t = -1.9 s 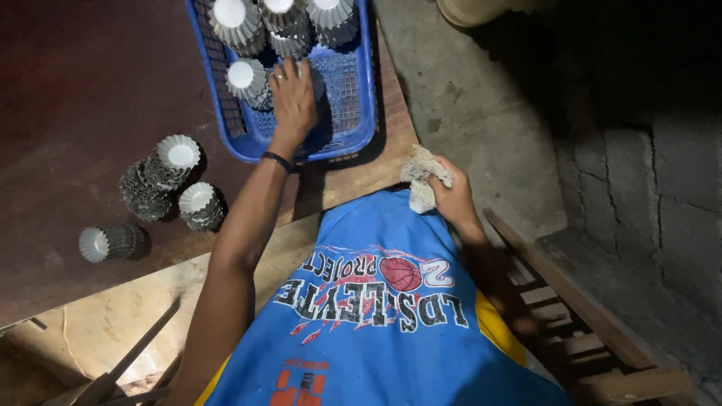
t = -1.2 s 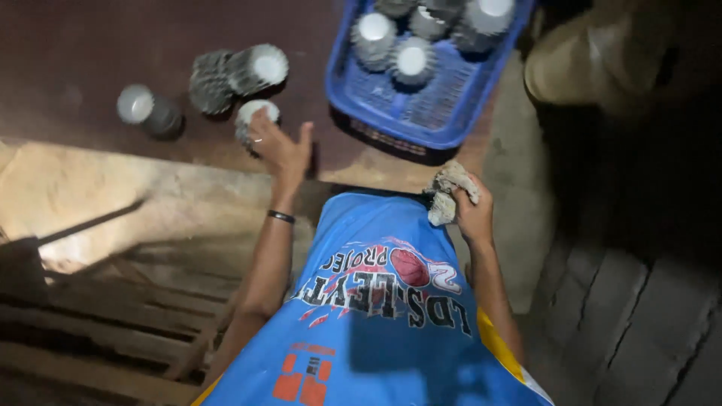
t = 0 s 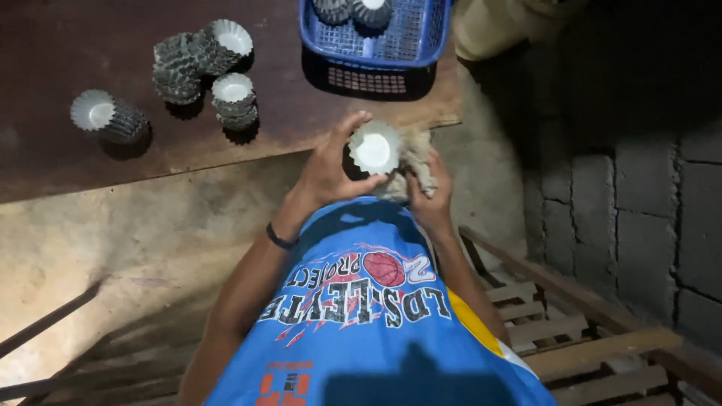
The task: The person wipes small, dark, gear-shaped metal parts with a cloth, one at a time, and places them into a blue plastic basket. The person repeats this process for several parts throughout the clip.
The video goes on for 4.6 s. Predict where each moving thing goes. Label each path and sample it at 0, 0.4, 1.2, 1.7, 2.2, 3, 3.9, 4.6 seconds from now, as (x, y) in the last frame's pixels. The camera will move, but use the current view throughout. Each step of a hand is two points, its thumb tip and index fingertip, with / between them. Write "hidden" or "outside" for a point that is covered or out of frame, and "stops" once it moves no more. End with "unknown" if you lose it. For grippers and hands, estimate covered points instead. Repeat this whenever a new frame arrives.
dirty beige cloth: (415, 164) (408, 164) (482, 140) (481, 139) (466, 125) (467, 120) (447, 92) (477, 141)
fluted metal tart mold: (373, 149) (400, 125) (422, 126) (457, 111) (438, 133) (394, 24) outside outside
left hand: (385, 180)/(365, 111) (401, 141)/(403, 96) (414, 106)/(427, 95) (465, 96)/(464, 80) (434, 107)/(443, 87) (421, 21)/outside (366, 14)/outside (259, 87)/(204, 75)
right hand: (410, 173)/(417, 157) (395, 196)/(392, 152) (486, 133)/(473, 119) (479, 145)/(471, 113) (463, 158)/(458, 111) (492, 111)/(485, 90) (477, 88)/(474, 69) (496, 138)/(492, 116)

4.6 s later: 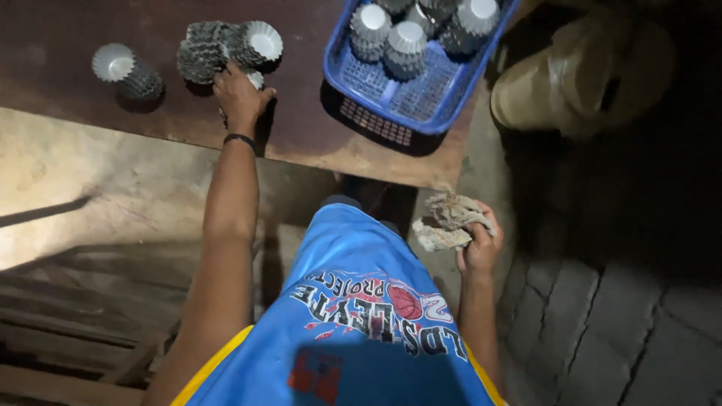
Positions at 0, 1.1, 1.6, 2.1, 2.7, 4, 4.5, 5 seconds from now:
dirty beige cloth: (449, 220) (347, 191) (276, 184) (313, 176) (370, 245) (396, 223) (371, 241) (376, 244)
fluted metal tart mold: (250, 81) (333, 159) (276, 158) (270, 177) (362, 211) (383, 221) (375, 218) (387, 219)
short stack of fluted molds: (243, 96) (231, 128) stops
left hand: (276, 87)/(227, 59) (321, 155)/(338, 144) (256, 142)/(276, 132) (255, 171)/(266, 138) (340, 208)/(370, 189) (377, 225)/(394, 203) (363, 222)/(385, 199) (372, 222)/(395, 199)
right hand: (467, 225)/(472, 202) (362, 179)/(372, 163) (261, 204)/(266, 181) (325, 210)/(324, 195) (345, 299)/(349, 228) (361, 264)/(369, 238) (376, 251)/(367, 231) (380, 251)/(375, 225)

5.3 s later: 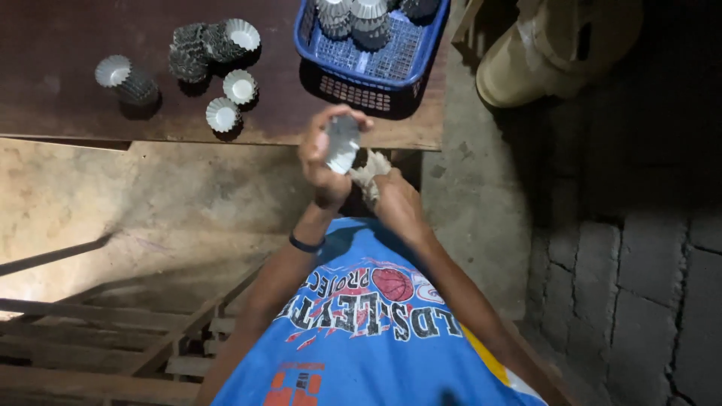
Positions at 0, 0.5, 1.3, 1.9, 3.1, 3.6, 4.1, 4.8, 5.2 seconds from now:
dirty beige cloth: (371, 173) (373, 128) (356, 178) (368, 182) (423, 130) (393, 103) (371, 86) (376, 159) (356, 188)
fluted metal tart mold: (341, 143) (352, 140) (346, 167) (348, 170) (377, 20) stops
fluted metal tart mold: (239, 87) (239, 87) (239, 87) (239, 87) (239, 87) (245, 85) (326, 78) (362, 153) (353, 183)
left hand: (320, 136)/(344, 106) (338, 131)/(359, 121) (336, 154)/(345, 149) (354, 164)/(348, 153) (280, 66)/(246, 53) (260, 95)/(226, 66) (332, 98)/(317, 35) (350, 148)/(362, 123) (331, 167)/(351, 144)
right hand: (378, 192)/(372, 181) (361, 178)/(351, 147) (354, 198)/(343, 166) (370, 186)/(361, 178) (449, 126)/(447, 117) (419, 93)/(417, 86) (365, 84)/(365, 68) (379, 202)/(361, 162) (367, 211)/(344, 176)

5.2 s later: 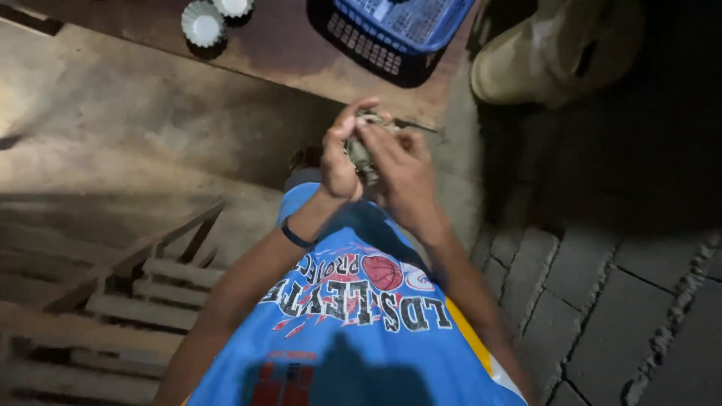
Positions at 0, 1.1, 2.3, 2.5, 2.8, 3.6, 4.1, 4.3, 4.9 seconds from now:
dirty beige cloth: (365, 147) (248, 109) (248, 122) (247, 104) (266, 126) (434, 78) (462, 73) (448, 68) (398, 88)
fluted metal tart mold: (359, 141) (249, 78) (219, 75) (237, 80) (246, 74) outside outside stops
fluted metal tart mold: (203, 24) (203, 24) (203, 24) (203, 24) (203, 24) (203, 24) (203, 24) (203, 24) (211, 5)
left hand: (342, 116)/(369, 95) (221, 54)/(254, 32) (188, 46)/(212, 29) (214, 63)/(233, 40) (239, 71)/(256, 49) outside outside outside (234, 4)/outside
right hand: (370, 175)/(357, 130) (244, 115)/(241, 96) (240, 122)/(254, 87) (252, 109)/(246, 68) (268, 110)/(260, 97) (433, 71)/(429, 58) (462, 64)/(460, 49) (448, 56)/(445, 41) (395, 79)/(396, 63)

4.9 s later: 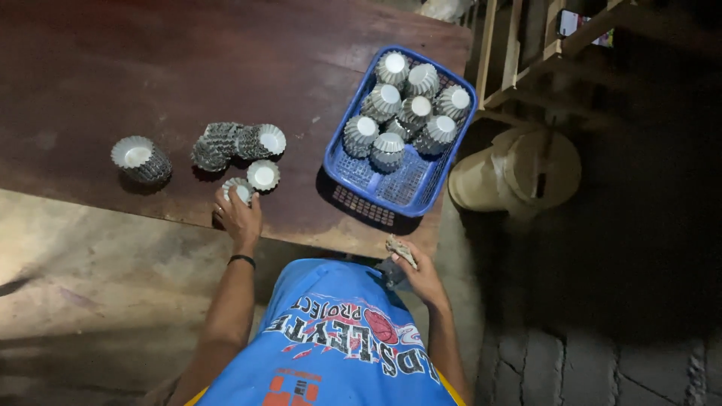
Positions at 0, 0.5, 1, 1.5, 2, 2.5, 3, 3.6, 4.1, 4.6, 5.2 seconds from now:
dirty beige cloth: (396, 259) (349, 285) (315, 252) (287, 280) (270, 265) (289, 286) (250, 269) (278, 266) (301, 260) (278, 255) (269, 242)
fluted metal tart mold: (237, 192) (230, 189) (289, 254) (264, 238) (259, 252) (262, 254) (254, 245) (252, 273) (250, 302) (260, 257) (257, 249)
left hand: (257, 194)/(233, 187) (242, 196)/(210, 180) (293, 280)/(283, 233) (258, 250)/(257, 219) (243, 258)/(260, 238) (238, 246)/(255, 226) (224, 237)/(242, 220) (235, 291)/(259, 249) (236, 298)/(273, 270) (254, 268)/(258, 238) (235, 250)/(253, 221)
right hand: (393, 253)/(391, 238) (343, 281)/(346, 265) (301, 255)/(314, 237) (306, 263)/(305, 252) (268, 287)/(265, 255) (254, 292)/(248, 253) (256, 288)/(233, 253) (288, 275)/(277, 241) (310, 271)/(296, 235) (278, 266)/(273, 250) (249, 292)/(256, 251)

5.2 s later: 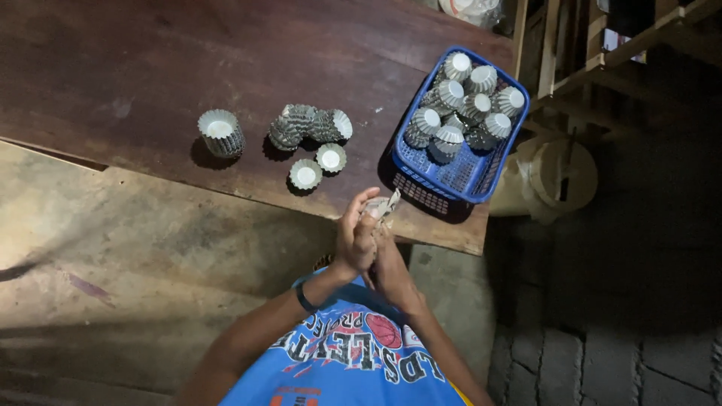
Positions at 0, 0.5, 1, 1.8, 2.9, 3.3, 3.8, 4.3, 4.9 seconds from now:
dirty beige cloth: (380, 212) (381, 230) (409, 216) (429, 208) (437, 214) (426, 218) (459, 224) (431, 228) (467, 268)
fluted metal tart mold: (372, 217) (376, 218) (395, 203) (425, 196) (418, 218) (389, 249) (408, 221) (415, 156) (436, 119)
left hand: (373, 211)/(377, 188) (376, 215)/(379, 195) (396, 204)/(386, 183) (432, 203)/(421, 176) (417, 209)/(393, 186) (388, 227)/(367, 202) (397, 207)/(384, 188) (428, 154)/(405, 141) (440, 127)/(433, 112)
right hand: (354, 260)/(370, 219) (378, 259)/(378, 227) (403, 239)/(396, 218) (432, 220)/(419, 199) (443, 210)/(432, 200) (421, 234)/(415, 216) (422, 241)/(415, 219) (435, 236)/(429, 223) (473, 272)/(473, 256)

